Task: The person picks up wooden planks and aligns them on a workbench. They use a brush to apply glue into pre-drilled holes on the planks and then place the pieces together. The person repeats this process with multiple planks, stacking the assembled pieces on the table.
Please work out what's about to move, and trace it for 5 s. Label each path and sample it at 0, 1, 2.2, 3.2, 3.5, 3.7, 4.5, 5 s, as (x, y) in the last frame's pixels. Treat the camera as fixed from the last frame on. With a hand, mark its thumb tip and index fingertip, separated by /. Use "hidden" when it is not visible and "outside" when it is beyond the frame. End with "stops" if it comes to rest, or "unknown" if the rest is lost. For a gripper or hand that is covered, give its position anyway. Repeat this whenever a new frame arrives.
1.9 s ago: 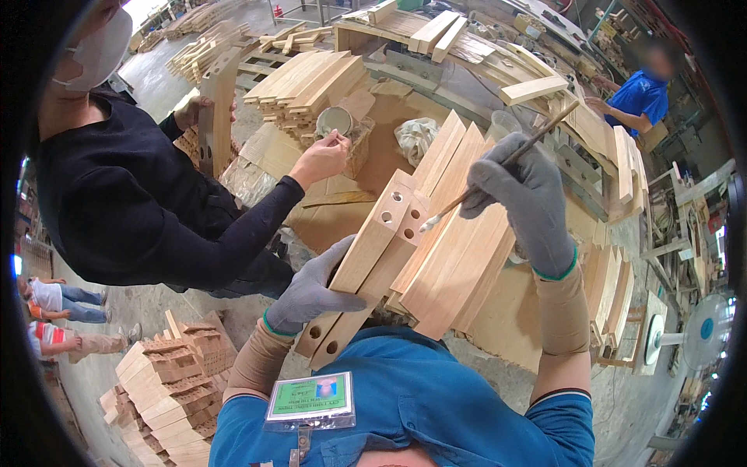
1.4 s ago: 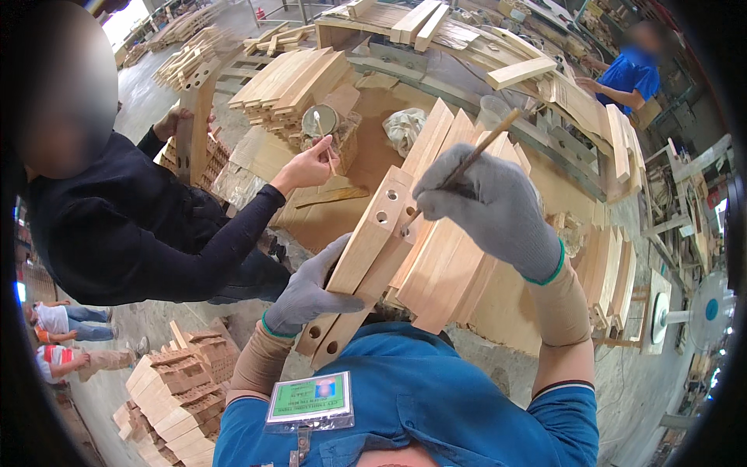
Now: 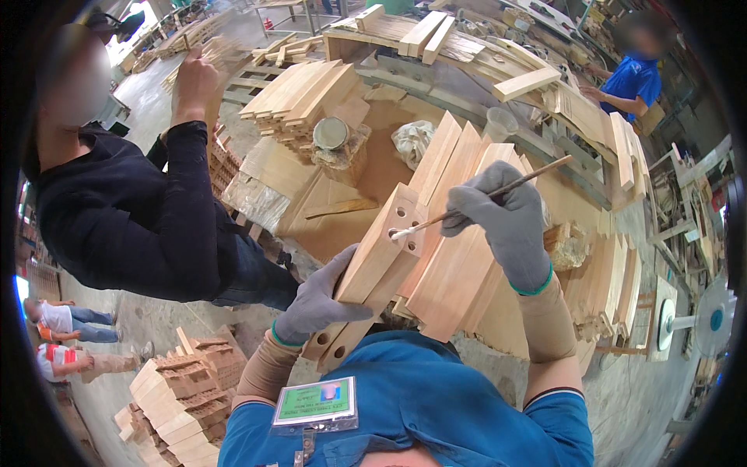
thin wooden glue brush: (484, 196) (487, 193) (502, 176) (479, 213) (519, 221) (528, 225) (597, 254) (618, 216)
pair of drilled wooden planks: (368, 278) (369, 281) (363, 273) (362, 270) (367, 270) (383, 257) (543, 265) (619, 224)
left hand: (372, 314)/(368, 245) (368, 321)/(362, 249) (361, 320)/(363, 246) (360, 316)/(361, 240) (366, 314)/(366, 239) (386, 304)/(377, 231) (551, 302)/(529, 236) (628, 239)/(620, 211)
right hand: (457, 193)/(469, 197) (488, 180)/(488, 182) (463, 204)/(467, 196) (438, 245)/(443, 235) (477, 245)/(493, 233) (512, 239)/(541, 238) (594, 284)/(601, 287) (603, 283)/(623, 254)

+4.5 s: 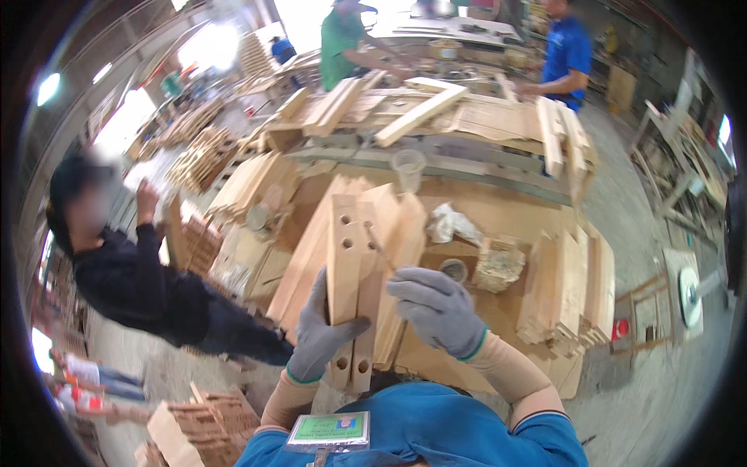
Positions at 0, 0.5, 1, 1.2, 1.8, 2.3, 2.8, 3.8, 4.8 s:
thin wooden glue brush: (391, 267) (490, 211) (538, 181) (538, 127) (516, 117) (509, 119) (537, 128) (495, 132) (464, 235)
pair of drilled wooden planks: (354, 290) (494, 218) (522, 153) (529, 118) (520, 116) (517, 116) (527, 118) (519, 116) hidden
left hand: (367, 324)/(338, 267) (496, 233)/(487, 205) (492, 172)/(480, 163) (441, 182)/(435, 169) (380, 216)/(372, 207) (380, 211)/(376, 203) (374, 220)/(367, 212) (378, 225)/(366, 217) (305, 337)/(273, 318)
right hand: (406, 300)/(411, 302) (487, 294)/(511, 252) (522, 182)/(533, 163) (520, 128)/(529, 123) (511, 122)/(516, 114) (505, 120)/(507, 120) (529, 129)/(535, 125) (500, 134)/(501, 128) (450, 241)/(447, 233)

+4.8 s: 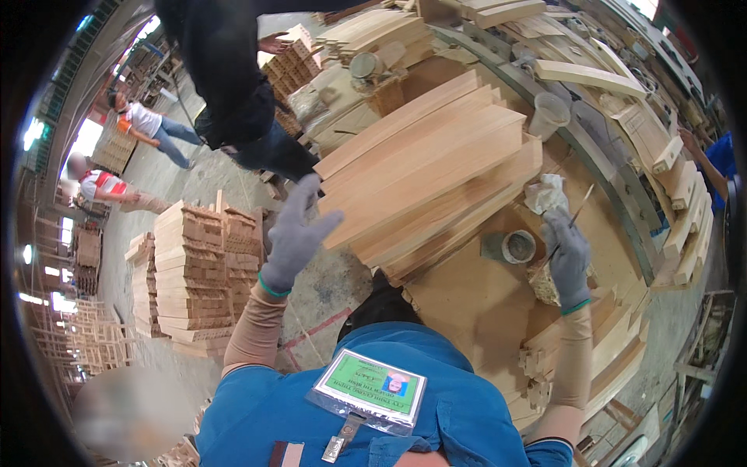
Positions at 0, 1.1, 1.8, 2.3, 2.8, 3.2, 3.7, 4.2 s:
thin wooden glue brush: (564, 233) (487, 265) (502, 285) (508, 285) (492, 253) (455, 176) (489, 148) hidden
wooden plank with drilled end: (420, 181) (414, 158) (389, 190) (382, 202) (357, 206) (267, 185) (247, 183) (248, 185)
long light wooden plank: (449, 204) (449, 204) (449, 204) (449, 204) (449, 204) (415, 201) (452, 185) (444, 185)
left hand: (335, 217)/(315, 177) (399, 187)/(380, 153) (382, 218)/(371, 184) (439, 227)/(424, 199) (363, 224)/(382, 184) (270, 196)/(290, 178) (252, 186)/(275, 185) (253, 184)/(274, 182)
right hand: (547, 227)/(551, 217) (463, 266)/(468, 258) (481, 282)/(487, 271) (484, 285)/(490, 275) (458, 239)/(505, 219) (426, 169)/(474, 159) (463, 153)/(475, 140) (450, 139)/(467, 152)

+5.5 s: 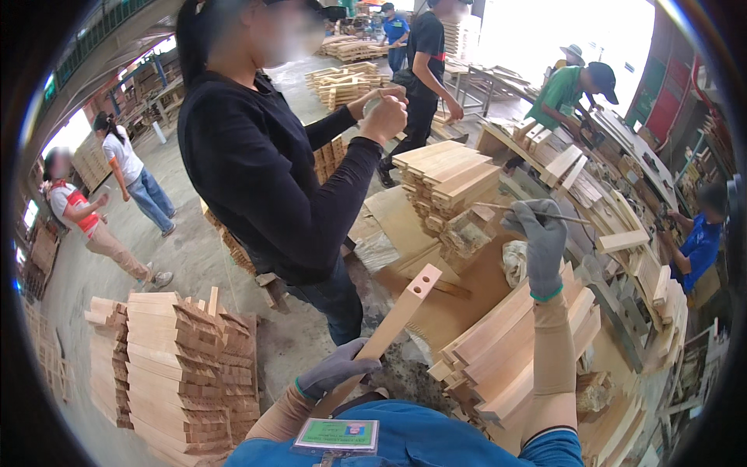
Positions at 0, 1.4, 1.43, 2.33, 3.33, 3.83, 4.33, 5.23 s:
thin wooden glue brush: (532, 214) (559, 315) (559, 314) (554, 308) (560, 318) stops
wooden plank with drilled end: (376, 344) (455, 358) (459, 359) (484, 389) (471, 346) stops
left hand: (378, 364)/(380, 349) (443, 386)/(445, 374) (448, 387)/(449, 375) (475, 418)/(471, 402) (462, 375)/(466, 357) (461, 368)/(463, 354) (457, 371)/(461, 357) (455, 377)/(464, 357)
right hand: (519, 208)/(520, 208) (546, 325)/(558, 303) (545, 325)/(558, 302) (541, 317)/(554, 296) (550, 321)/(559, 304) (550, 320)/(560, 304) (549, 321)/(560, 305) (547, 320)/(555, 308)

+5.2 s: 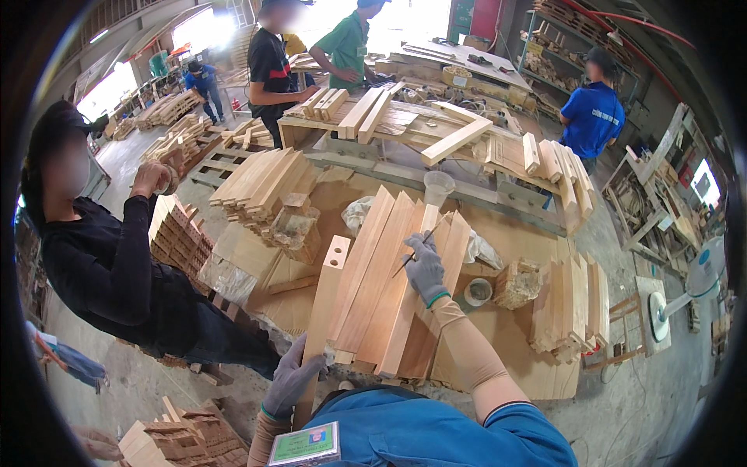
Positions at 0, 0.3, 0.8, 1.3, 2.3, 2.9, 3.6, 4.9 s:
thin wooden glue brush: (418, 248) (418, 249) (418, 250) (422, 248) (298, 206) (306, 214) (307, 216) (417, 240)
wooden plank with drilled end: (317, 327) (317, 327) (318, 326) (323, 329) (255, 339) (248, 332) (240, 313) (323, 313)
left hand: (321, 361)/(323, 338) (320, 360)/(322, 338) (322, 360)/(322, 337) (325, 362)/(325, 341) (258, 357)/(260, 342) (249, 345)/(250, 335) (242, 324)/(244, 314) (317, 356)/(316, 320)
right hand: (406, 257)/(407, 242) (405, 257)/(407, 248) (405, 256)/(408, 250) (403, 251)/(409, 243) (290, 207)/(295, 208) (297, 214)/(302, 215) (320, 208)/(317, 211) (420, 244)/(426, 240)

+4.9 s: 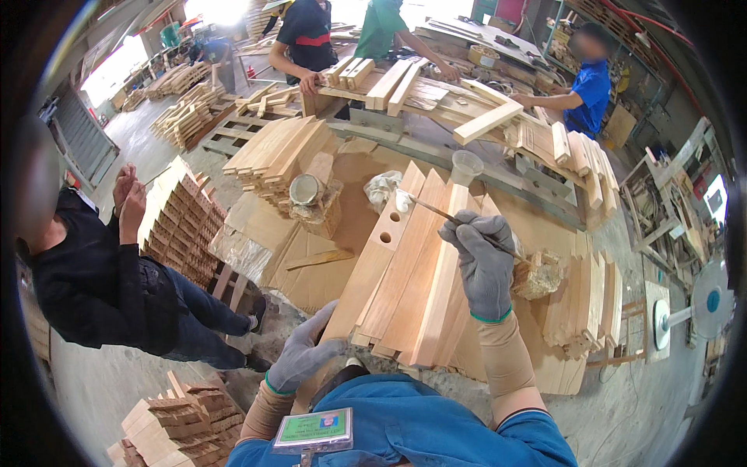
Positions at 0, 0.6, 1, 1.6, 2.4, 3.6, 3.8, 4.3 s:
thin wooden glue brush: (465, 228) (471, 264) (477, 261) (478, 236) (509, 180) (464, 272) (463, 285) (485, 232)
wooden plank with drilled end: (354, 298) (365, 304) (363, 306) (365, 311) (365, 308) (356, 311) stops
left hand: (346, 345)/(345, 304) (357, 346)/(355, 306) (356, 348)/(355, 312) (352, 363)/(353, 319) (353, 357)/(352, 312) (352, 357)/(352, 322) (349, 357)/(349, 320) (341, 366)/(341, 323)
right hand: (467, 232)/(474, 228) (469, 269)/(484, 267) (480, 264)/(487, 265) (489, 237)/(493, 241) (476, 194)/(491, 200) (461, 275)/(475, 275) (451, 296)/(470, 293) (446, 268)/(458, 258)

